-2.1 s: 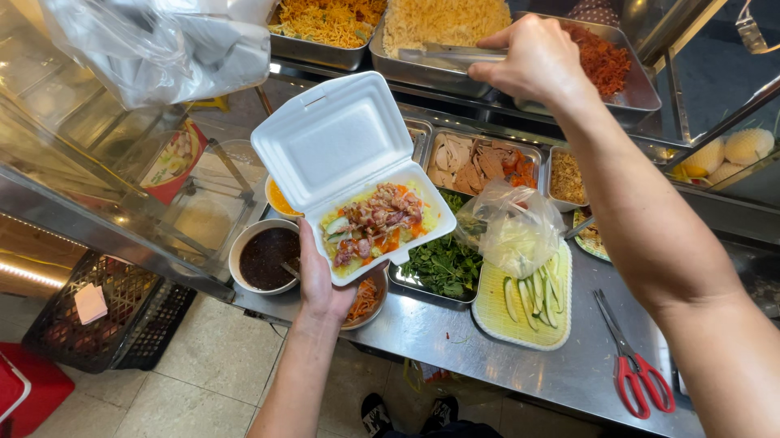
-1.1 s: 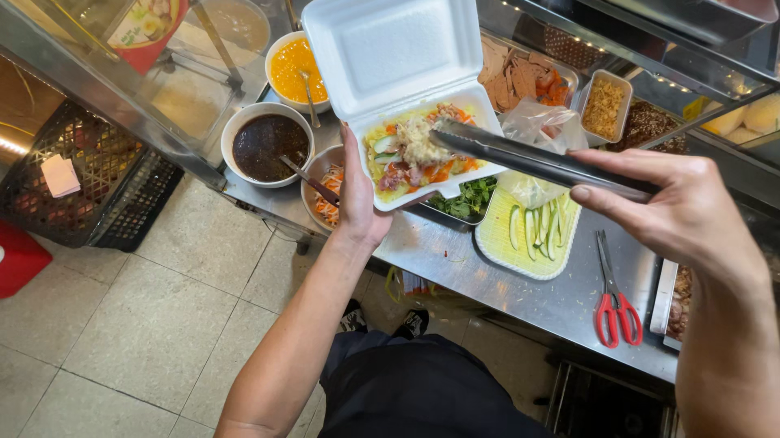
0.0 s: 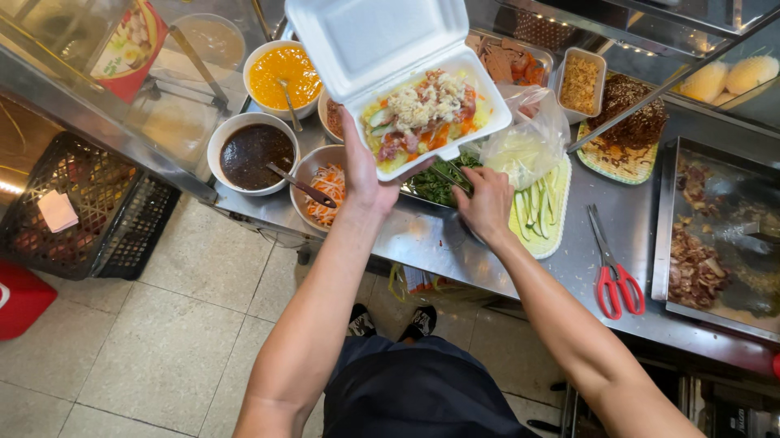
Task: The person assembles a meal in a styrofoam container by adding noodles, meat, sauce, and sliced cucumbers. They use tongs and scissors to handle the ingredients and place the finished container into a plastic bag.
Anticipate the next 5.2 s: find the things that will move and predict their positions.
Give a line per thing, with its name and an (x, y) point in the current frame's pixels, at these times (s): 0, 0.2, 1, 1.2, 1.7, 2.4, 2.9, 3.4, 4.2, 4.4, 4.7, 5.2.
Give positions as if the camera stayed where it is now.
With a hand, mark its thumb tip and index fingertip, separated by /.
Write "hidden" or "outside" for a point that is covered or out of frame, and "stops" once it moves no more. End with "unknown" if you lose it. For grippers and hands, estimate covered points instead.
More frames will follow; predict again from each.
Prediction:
white styrofoam takeaway container: (400, 75) (409, 59) (369, 89) (342, 104) (222, 177) (171, 236) (188, 240) (185, 227) (155, 258) (165, 253) (163, 257) (158, 277)
metal ladle with brown handle: (300, 185) (300, 185) (300, 185) (300, 185) (300, 185) (273, 142) (303, 121) (325, 192) (336, 231) (327, 263) (317, 238) (294, 165)
left hand: (340, 108)/(392, 91) (348, 93)/(397, 77) (317, 139)/(359, 111) (291, 161)/(332, 122) (183, 248)/(218, 196) (144, 313)/(171, 263) (162, 310)/(188, 261) (169, 300)/(189, 254) (129, 350)/(159, 282) (136, 333)/(169, 266) (130, 351)/(156, 277) (127, 369)/(156, 305)
right hand: (454, 185)/(463, 169) (394, 211)/(377, 221) (297, 334)/(320, 382) (307, 343)/(334, 397) (325, 244)/(350, 260) (305, 147)/(297, 136) (347, 101)/(339, 99) (385, 156)/(374, 154) (423, 228)/(407, 209) (418, 262)/(403, 244) (395, 242)/(385, 237) (336, 173)/(327, 160)

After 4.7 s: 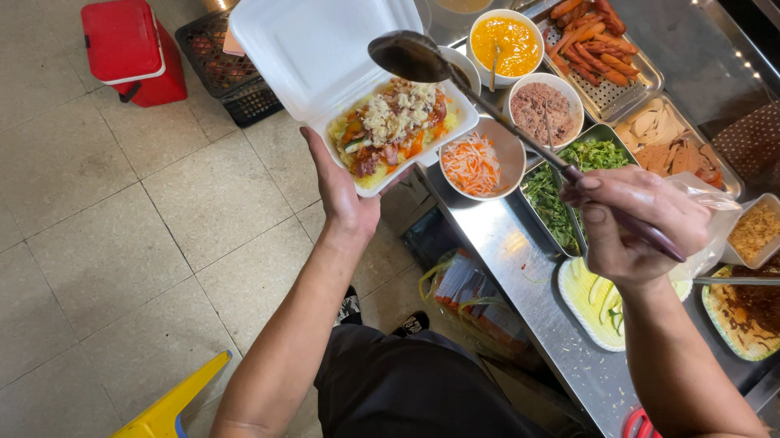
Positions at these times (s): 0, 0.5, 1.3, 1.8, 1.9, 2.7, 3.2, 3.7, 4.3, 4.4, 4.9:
white styrofoam takeaway container: (363, 88) (339, 102) (535, 143) (656, 235) (682, 252) (717, 264) (714, 269) (715, 280) (700, 254) (696, 255) (705, 261)
metal tongs: (573, 219) (573, 219) (580, 210) outside outside outside outside outside outside stops
metal ladle with brown handle: (524, 140) (491, 97) (474, 119) (467, 128) stops
left hand: (301, 131)/(337, 102) (279, 146)/(313, 124) (464, 138)/(499, 142) (592, 216)/(620, 228) (618, 235)/(645, 246) (661, 268)/(684, 267) (661, 274)/(678, 273) (659, 277)/(681, 279) (644, 265)/(667, 259) (642, 265)/(666, 258) (650, 269)/(672, 262)
right hand: (589, 185)/(585, 176) (523, 126)/(522, 112) (577, 234)/(596, 231) outside outside outside outside outside outside outside outside

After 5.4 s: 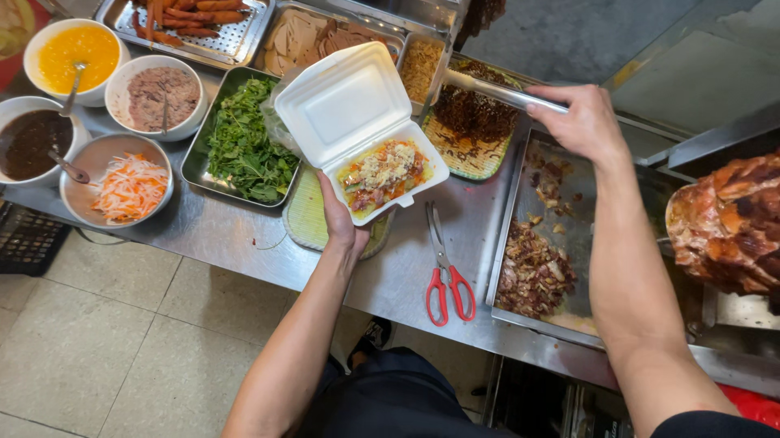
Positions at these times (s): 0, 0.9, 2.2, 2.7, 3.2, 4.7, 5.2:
white styrofoam takeaway container: (363, 137) (321, 158) (326, 286) (389, 250) (415, 246) (409, 209) (453, 244)
metal tongs: (502, 92) (457, 204) (378, 183) stops
clear plastic bag: (278, 109) (278, 109) (278, 109) (278, 109) (278, 109) (407, 211) (450, 243)
left hand: (320, 173)/(353, 156) (260, 190)/(305, 171) (271, 215)/(323, 234) (349, 247)/(395, 240) (360, 216)/(383, 212) (350, 274)/(334, 204) (414, 222)/(410, 174)
right hand: (530, 111)/(530, 91) (478, 244)/(479, 212) (330, 256)/(335, 232) (407, 255)/(427, 230) (416, 259)/(425, 234) (403, 228)/(401, 215) (446, 233)/(442, 230)

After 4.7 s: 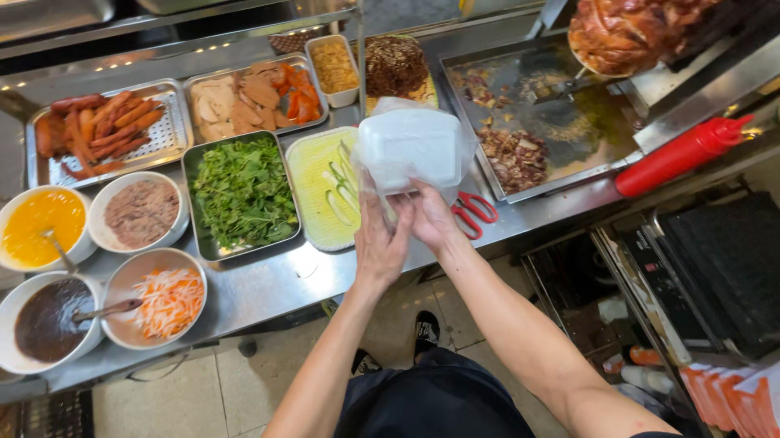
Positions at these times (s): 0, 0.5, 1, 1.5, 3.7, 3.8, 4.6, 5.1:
white styrofoam takeaway container: (412, 151) (453, 165) (436, 157) (449, 166) outside outside hidden hidden
clear plastic bag: (412, 152) (447, 166) (434, 152) (452, 161) outside outside hidden hidden
left hand: (412, 209)/(364, 172) (426, 150)/(396, 125) (427, 130)/(405, 109) (467, 105)/(457, 136) (404, 129)/(403, 135) (392, 120)/(391, 126) (726, 121)/(707, 151) outside
right hand: (411, 178)/(401, 172) (437, 171)/(432, 173) (451, 153)/(457, 141) (482, 127)/(475, 114) outside outside (428, 186)/(445, 223) (582, 237)/(554, 276)

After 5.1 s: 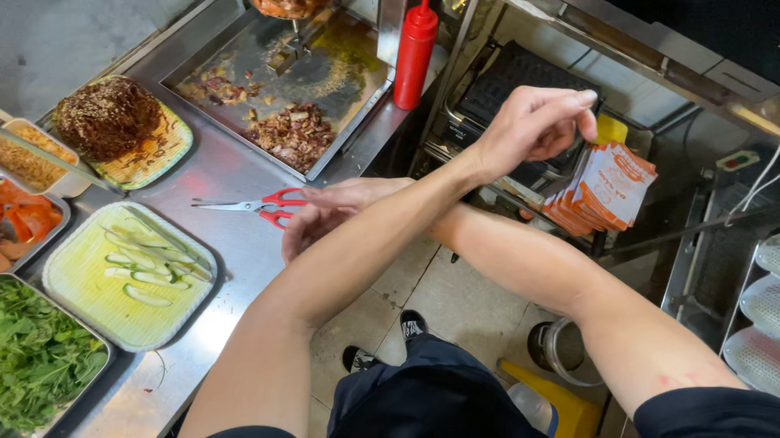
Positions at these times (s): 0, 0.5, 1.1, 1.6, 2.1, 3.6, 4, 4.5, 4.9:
left hand: (585, 92)/(587, 137) (523, 100)/(530, 132) (196, 387)/(254, 363) unknown
right hand: (301, 210)/(315, 256) (294, 274)/(310, 294) outside outside unknown

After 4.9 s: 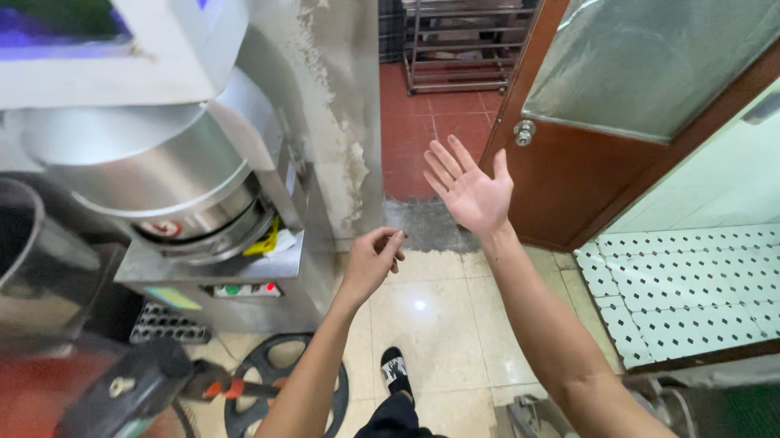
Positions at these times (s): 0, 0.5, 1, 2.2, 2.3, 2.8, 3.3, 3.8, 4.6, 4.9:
glass refrigerator door: hidden hidden hidden (276, 2) (272, 16) (275, 13) (306, 1) outside outside outside
bag of dark green vegetables: hidden hidden hidden hidden hidden hidden outside outside (220, 9) outside
left hand: (400, 233)/(406, 238) (455, 62)/(453, 69) outside outside (227, 4)/(217, 18) (233, 6)/(224, 18) outside outside (243, 28)/(233, 31) (237, 31)/(225, 39)
right hand: (504, 150)/(449, 138) (494, 34)/(466, 34) outside outside outside outside outside outside (211, 24)/(202, 13) (228, 2)/outside

